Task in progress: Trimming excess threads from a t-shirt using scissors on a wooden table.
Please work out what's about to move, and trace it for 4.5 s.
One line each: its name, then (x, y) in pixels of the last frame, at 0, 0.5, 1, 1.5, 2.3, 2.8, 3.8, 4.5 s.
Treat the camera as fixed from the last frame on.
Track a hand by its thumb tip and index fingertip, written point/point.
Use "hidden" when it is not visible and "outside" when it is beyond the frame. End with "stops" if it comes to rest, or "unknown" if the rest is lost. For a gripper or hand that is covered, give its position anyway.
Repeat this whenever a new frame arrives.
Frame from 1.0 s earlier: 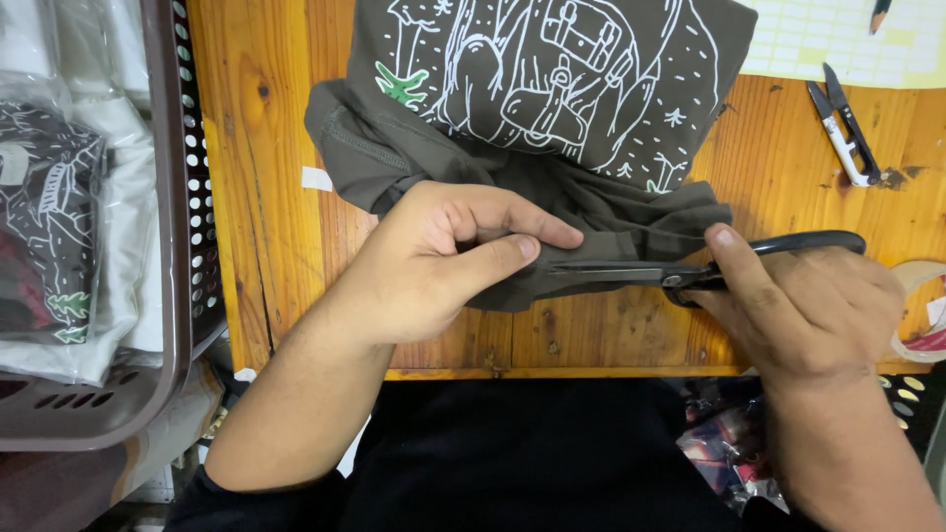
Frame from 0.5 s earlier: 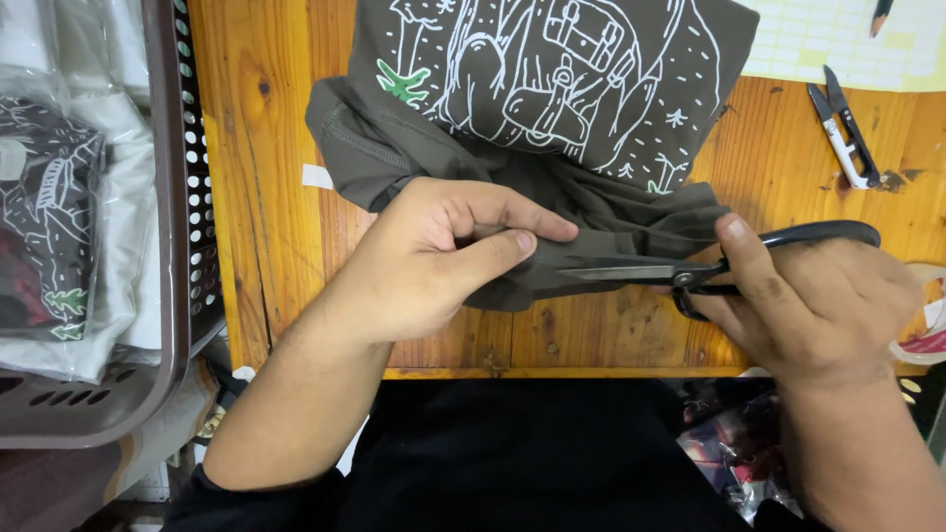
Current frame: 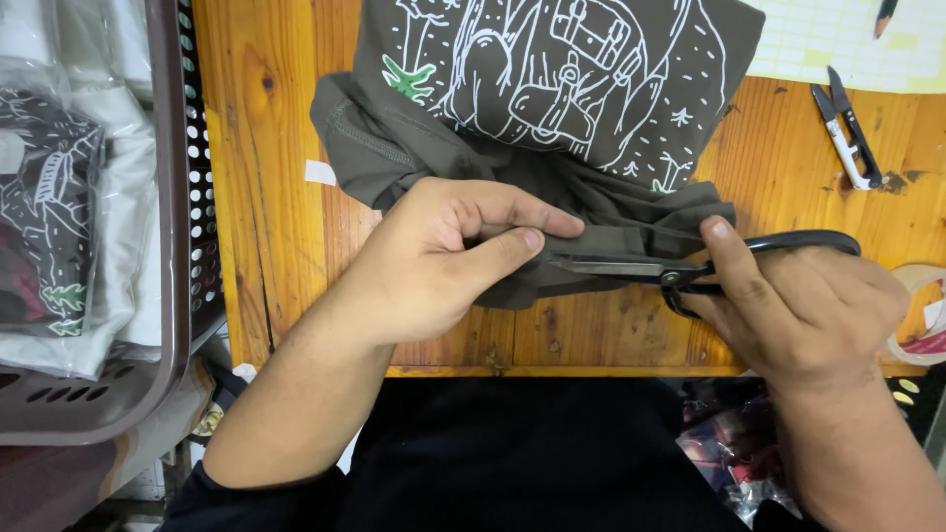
large black-handled scissors: (692, 275) (690, 273) (689, 271) (688, 271) (727, 248) (686, 270) (807, 200) (807, 219)
left hand: (540, 232)/(579, 222) (538, 234)/(578, 227) (538, 235)/(577, 228) (538, 238)/(574, 230) (536, 232)/(574, 222) (537, 229)/(574, 221) (505, 249)/(548, 189) (388, 209)/(455, 181)
right hand: (677, 283)/(712, 222) (682, 276)/(709, 223) (695, 273)/(710, 223) (692, 280)/(708, 223) (660, 264)/(751, 185) (672, 279)/(701, 212) (784, 219)/(849, 202) (655, 252)/(665, 196)

